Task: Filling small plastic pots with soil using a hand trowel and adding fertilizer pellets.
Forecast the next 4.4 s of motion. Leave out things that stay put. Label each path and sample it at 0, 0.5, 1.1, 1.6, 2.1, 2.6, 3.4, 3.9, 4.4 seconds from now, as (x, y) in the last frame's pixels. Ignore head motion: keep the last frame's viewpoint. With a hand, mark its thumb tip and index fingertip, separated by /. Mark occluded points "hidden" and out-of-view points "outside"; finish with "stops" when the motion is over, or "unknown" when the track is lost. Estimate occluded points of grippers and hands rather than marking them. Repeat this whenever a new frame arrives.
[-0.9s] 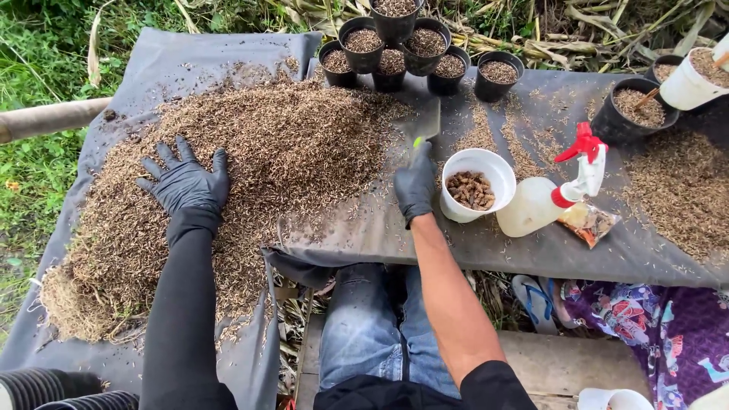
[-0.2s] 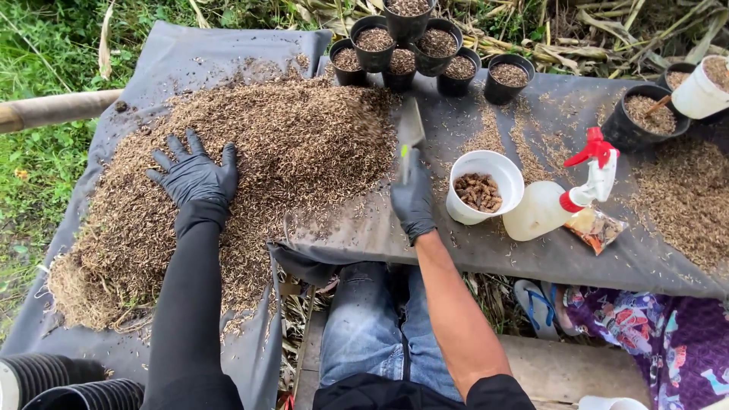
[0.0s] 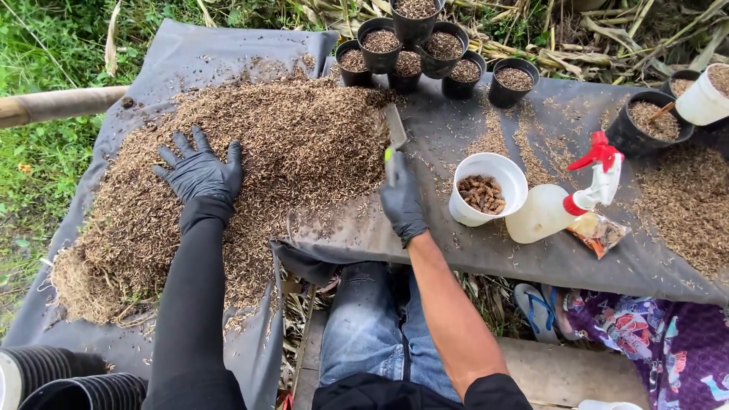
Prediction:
metal hand trowel with grey and green handle: (393, 146) (370, 136) (305, 175) (301, 188) (321, 190) (409, 149) (405, 156) stops
left hand: (237, 143)/(195, 129) (235, 142)/(193, 129) (203, 149)/(185, 131) (194, 154)/(191, 139) (201, 150)/(193, 136) (202, 153)/(195, 137) (206, 151)/(193, 134) stops
right hand: (384, 192)/(399, 155) (365, 190)/(384, 147) (327, 192)/(317, 186) (326, 203)/(316, 198) (344, 207)/(336, 205) (405, 180)/(413, 163) (405, 195)/(414, 171) stops

